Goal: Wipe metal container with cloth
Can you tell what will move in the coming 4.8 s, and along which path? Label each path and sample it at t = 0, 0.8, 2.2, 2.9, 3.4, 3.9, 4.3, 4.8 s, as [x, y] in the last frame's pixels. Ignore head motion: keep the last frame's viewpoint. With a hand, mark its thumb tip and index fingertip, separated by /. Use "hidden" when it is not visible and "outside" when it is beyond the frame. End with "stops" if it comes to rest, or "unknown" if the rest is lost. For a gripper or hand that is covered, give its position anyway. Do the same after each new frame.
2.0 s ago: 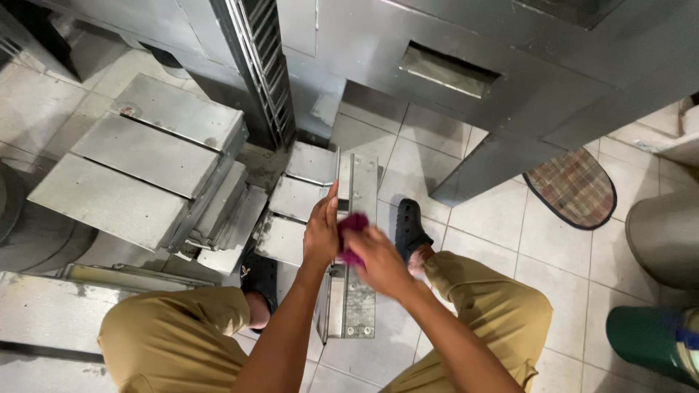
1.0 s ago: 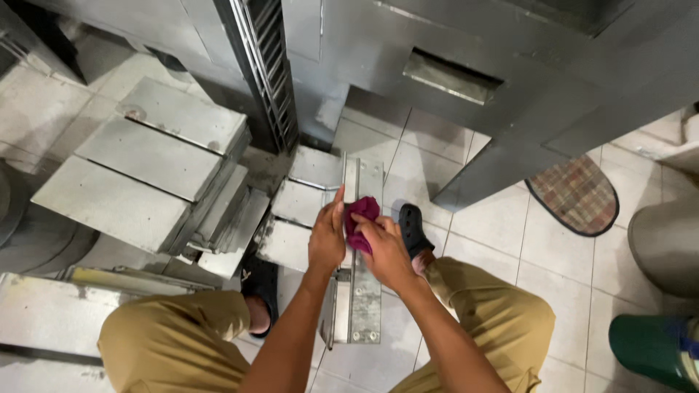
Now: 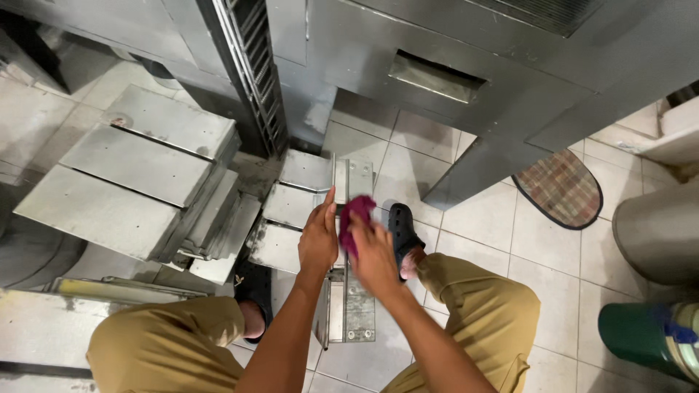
magenta cloth: [355, 221] [353, 165] [345, 239] [346, 240] [352, 253] [349, 243] [345, 238] [333, 246]
right hand: [351, 252]/[348, 231] [349, 183]/[351, 156] [342, 279]/[339, 244] [344, 280]/[340, 245] [352, 289]/[351, 252] [344, 279]/[343, 247] [337, 275]/[338, 242] [334, 289]/[326, 259]

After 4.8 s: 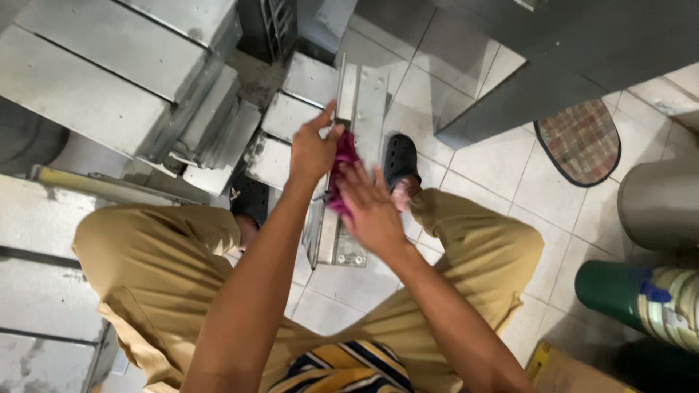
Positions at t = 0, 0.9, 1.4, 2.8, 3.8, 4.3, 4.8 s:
magenta cloth: [344, 166] [364, 149] [371, 163] [336, 229] [337, 214] [337, 231] [333, 247]
right hand: [340, 212]/[335, 178] [356, 189]/[359, 148] [366, 203]/[366, 163] [349, 261]/[332, 230] [334, 243]/[329, 214] [333, 259]/[328, 241] [329, 278]/[321, 253]

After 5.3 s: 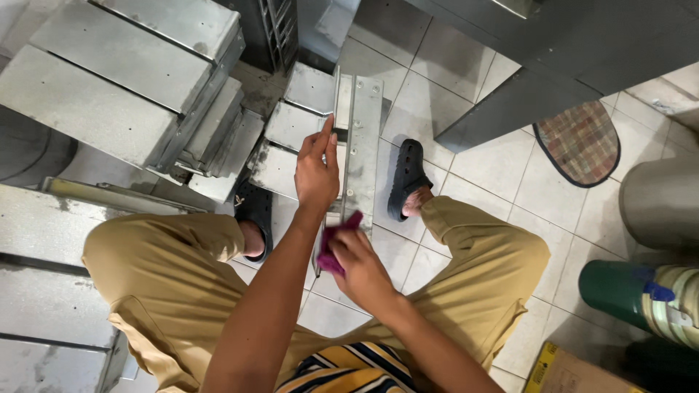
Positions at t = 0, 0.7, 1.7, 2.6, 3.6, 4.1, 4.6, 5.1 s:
magenta cloth: [337, 242] [333, 251] [361, 135] [372, 201] [401, 196] [389, 186] [376, 134] [375, 133]
metal three-compartment container with lids: [354, 170] [355, 172] [354, 174] [365, 177] [383, 177] [368, 183] [359, 194] [362, 191]
left hand: [334, 139]/[331, 119] [336, 137]/[334, 119] [337, 133]/[335, 112] [343, 136]/[334, 130] [357, 191]/[350, 162] [338, 182]/[367, 175] [316, 115]/[327, 129] [336, 177]/[321, 150]
right hand: [326, 262]/[326, 243] [331, 248]/[325, 229] [372, 130]/[369, 104] [384, 204]/[386, 187] [395, 189]/[402, 168] [394, 191]/[399, 160] [372, 139]/[369, 146] [370, 137]/[367, 137]

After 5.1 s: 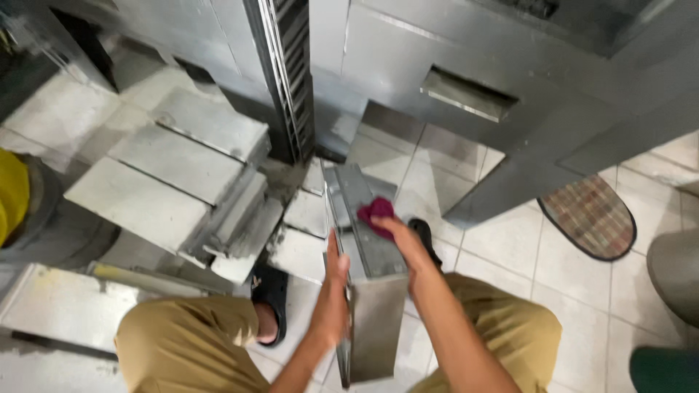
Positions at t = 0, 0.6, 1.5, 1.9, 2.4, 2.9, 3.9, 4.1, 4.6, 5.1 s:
magenta cloth: [377, 216] [402, 231] [401, 262] [393, 262] [377, 241] [384, 237] [370, 202] [365, 189] [378, 175] [391, 247]
metal three-compartment container with lids: [367, 267] [371, 236] [363, 256] [366, 257] [370, 257] [369, 254] [366, 273] [366, 264] [362, 254] [358, 255]
left hand: [343, 255]/[330, 232] [375, 293]/[349, 242] [387, 322]/[358, 277] [377, 320]/[355, 288] [352, 209]/[331, 215] [355, 206]/[324, 205] [378, 372]/[346, 328] [380, 361]/[351, 327] [358, 347]/[333, 312] [354, 331]/[331, 300]
right hand: [372, 219]/[371, 219] [393, 237]/[392, 215] [398, 263]/[399, 245] [372, 277]/[391, 249] [359, 251]/[388, 222] [367, 264]/[392, 215] [340, 213]/[348, 214] [336, 200]/[346, 205] [361, 171]/[367, 168] [398, 233]/[418, 204]

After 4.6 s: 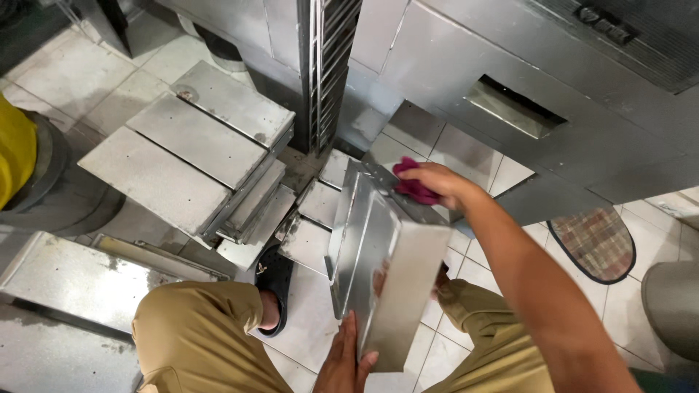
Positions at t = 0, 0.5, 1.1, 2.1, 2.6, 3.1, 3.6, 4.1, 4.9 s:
magenta cloth: [414, 182] [430, 261] [435, 208] [420, 194] [405, 186] [399, 182] [401, 189] [390, 230] [389, 253]
left hand: [374, 353]/[349, 313] [374, 338]/[350, 302] [360, 338]/[352, 298] [382, 343]/[371, 291] [397, 356]/[376, 292] [392, 343]/[376, 289] [387, 344]/[369, 291] stops
right hand: [399, 176]/[402, 173] [442, 248]/[462, 220] [436, 194]/[436, 179] [418, 176]/[419, 181] [407, 186]/[407, 172] [404, 188]/[399, 170] [403, 212]/[399, 176] [393, 246]/[391, 216] [393, 271]/[390, 234]

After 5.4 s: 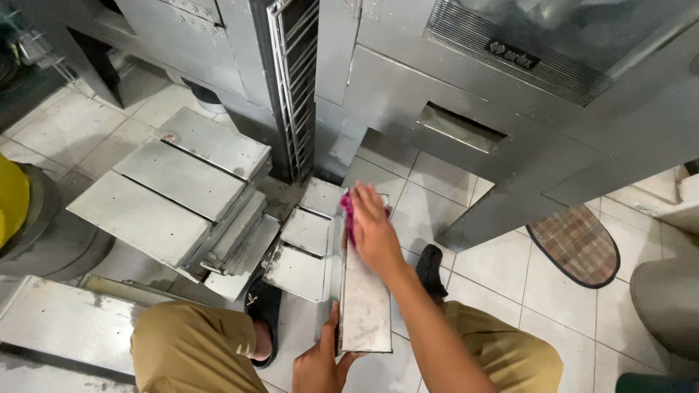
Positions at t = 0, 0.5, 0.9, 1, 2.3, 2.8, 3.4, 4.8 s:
magenta cloth: [352, 214] [364, 215] [381, 198] [381, 209] [363, 307] [366, 249] [362, 285] [362, 204]
right hand: [362, 217]/[354, 188] [365, 229]/[357, 200] [385, 208]/[376, 192] [383, 228]/[373, 206] [366, 331]/[353, 304] [372, 269]/[357, 247] [366, 306]/[353, 280] [365, 221]/[352, 201]

